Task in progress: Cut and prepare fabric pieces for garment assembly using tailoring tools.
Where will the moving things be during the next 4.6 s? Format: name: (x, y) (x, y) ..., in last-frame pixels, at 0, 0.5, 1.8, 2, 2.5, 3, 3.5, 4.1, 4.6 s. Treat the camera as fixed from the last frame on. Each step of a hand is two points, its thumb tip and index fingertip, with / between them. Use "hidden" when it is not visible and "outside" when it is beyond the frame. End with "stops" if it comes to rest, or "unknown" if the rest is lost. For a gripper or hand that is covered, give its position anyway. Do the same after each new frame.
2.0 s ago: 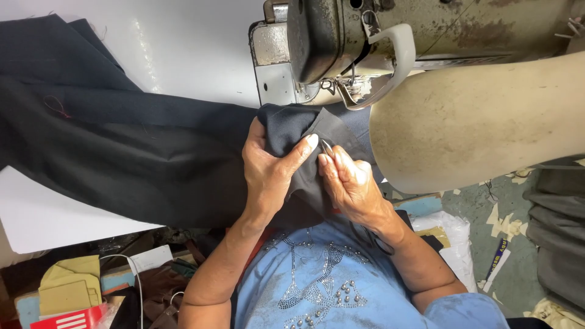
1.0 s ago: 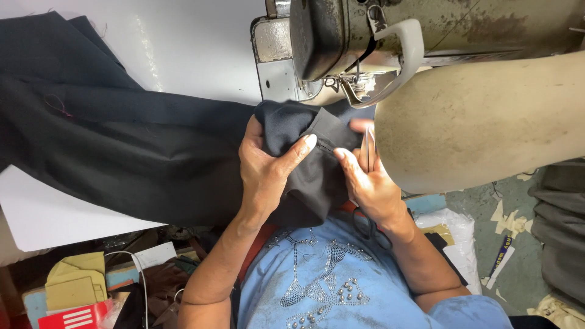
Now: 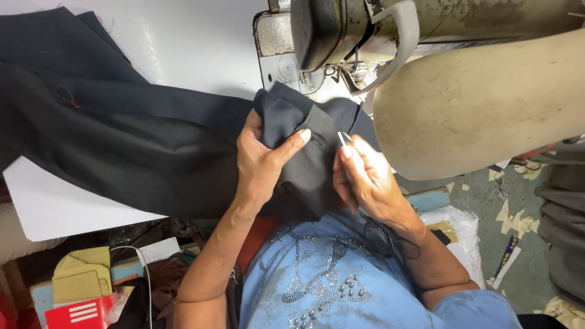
dark navy fabric panel: (174, 146) (176, 146) (176, 143) (177, 142) (179, 141) (182, 142) (182, 141) (174, 138) (55, 168)
large metal tailor's scissors: (366, 190) (356, 194) (355, 194) (355, 195) (355, 194) (355, 195) (353, 193) (382, 199) (349, 149)
left hand: (309, 130)/(286, 119) (317, 135)/(293, 125) (320, 139)/(298, 128) (322, 138)/(300, 127) (322, 138)/(298, 127) (321, 140)/(298, 129) (318, 140)/(296, 128) (283, 143)/(257, 127) outside
right hand: (344, 150)/(332, 167) (326, 162)/(327, 181) (325, 162)/(325, 182) (326, 161)/(326, 182) (327, 161)/(326, 181) (327, 161)/(327, 182) (324, 159)/(325, 182) (360, 160)/(355, 196) (318, 122)/(345, 124)

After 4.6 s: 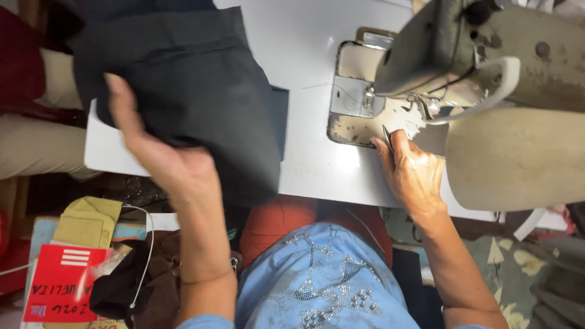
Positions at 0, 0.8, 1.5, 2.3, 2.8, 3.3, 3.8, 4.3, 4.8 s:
dark navy fabric panel: (187, 96) (219, 108) (225, 137) (198, 133) (210, 130) (208, 126) (205, 124) (203, 128) (202, 130)
large metal tailor's scissors: (402, 169) (417, 161) (414, 174) stops
left hand: (115, 84)/(126, 55) (278, 155)/(272, 118) (274, 95)/(261, 77) (264, 127)/(253, 102) (253, 134)/(243, 112) (261, 133)/(251, 129) (273, 140)/(266, 123) (274, 137)/(253, 132) (269, 140)/(254, 137)
right hand: (376, 141)/(399, 150) (398, 140)/(410, 133) (327, 169)/(349, 146) (290, 111)/(291, 72) (282, 107)/(292, 104) (280, 120)/(294, 96) (283, 111)/(294, 110) (281, 119)/(295, 113) (284, 124)/(297, 107)

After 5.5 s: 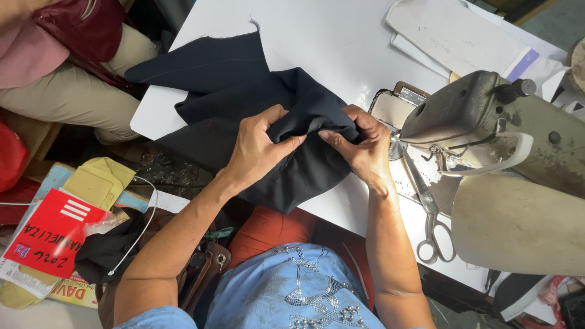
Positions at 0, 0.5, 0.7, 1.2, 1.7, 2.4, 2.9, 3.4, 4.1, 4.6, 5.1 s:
dark navy fabric panel: (251, 114) (250, 117) (250, 118) (252, 121) (251, 123) (249, 128) (249, 134) (252, 134) (250, 131) (250, 127) (262, 117)
left hand: (300, 138)/(291, 133) (306, 169)/(303, 175) (300, 177)/(302, 180) (296, 184)/(301, 186) (304, 182)/(302, 187) (278, 191)/(299, 193) (283, 197)/(294, 191) (278, 196)/(293, 187) (279, 202)/(309, 158) (309, 197)/(304, 171) (301, 175)/(302, 156)
right hand: (322, 132)/(334, 128) (327, 153)/(338, 149) (331, 157)/(341, 154) (332, 160)/(340, 159) (329, 165)/(339, 161) (334, 171)/(338, 162) (336, 168)/(343, 160) (337, 166)/(343, 159) (332, 165)/(345, 162) (321, 171)/(329, 135) (320, 158)/(331, 140)

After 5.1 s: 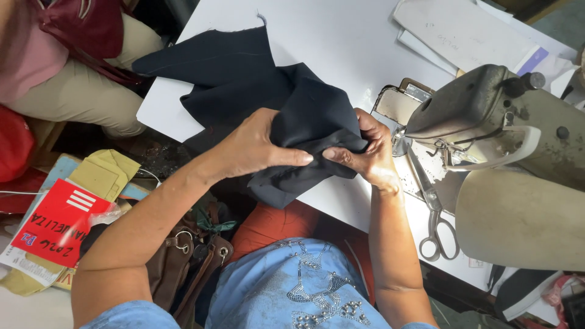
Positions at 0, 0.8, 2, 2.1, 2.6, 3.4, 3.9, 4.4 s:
dark navy fabric panel: (270, 108) (273, 123) (282, 121) (282, 120) (290, 125) (290, 127) (283, 128) (285, 130)
large metal tailor's scissors: (431, 200) (431, 200) (443, 200) (442, 201) (444, 219) (369, 245) (363, 236) (361, 233)
left hand: (307, 165)/(308, 147) (306, 174)/(313, 180) (302, 134)/(345, 134) (304, 131)/(344, 134) (357, 156)/(354, 146) (370, 148)/(362, 144) (361, 154)/(352, 146) (368, 155)/(358, 146)
right hand: (326, 151)/(338, 132) (349, 189)/(334, 195) (436, 246)/(450, 233) (442, 255)/(452, 238) (451, 269)/(462, 290) (373, 293)/(380, 298) (356, 278)/(368, 283) (351, 269)/(362, 275)

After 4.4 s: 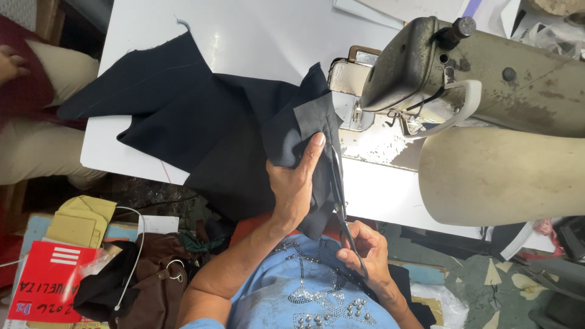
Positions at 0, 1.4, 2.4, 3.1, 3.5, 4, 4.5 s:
left hand: (322, 137)/(311, 130) (296, 141)/(313, 136) (324, 132)/(299, 116) (328, 147)/(318, 137) (327, 147)/(310, 132) (328, 147)/(311, 132) (330, 145)/(315, 132)

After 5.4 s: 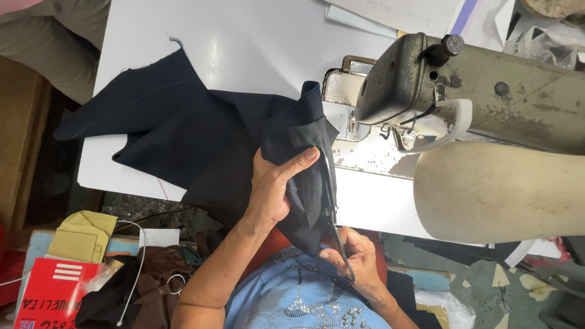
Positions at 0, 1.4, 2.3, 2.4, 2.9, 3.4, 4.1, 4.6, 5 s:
left hand: (318, 153)/(306, 142) (310, 142)/(306, 135) (311, 144)/(309, 138) (311, 142)/(309, 137) (316, 145)/(314, 142) (315, 145)/(315, 139) (321, 144)/(321, 139) (335, 145)/(335, 141) (334, 142)/(332, 138)

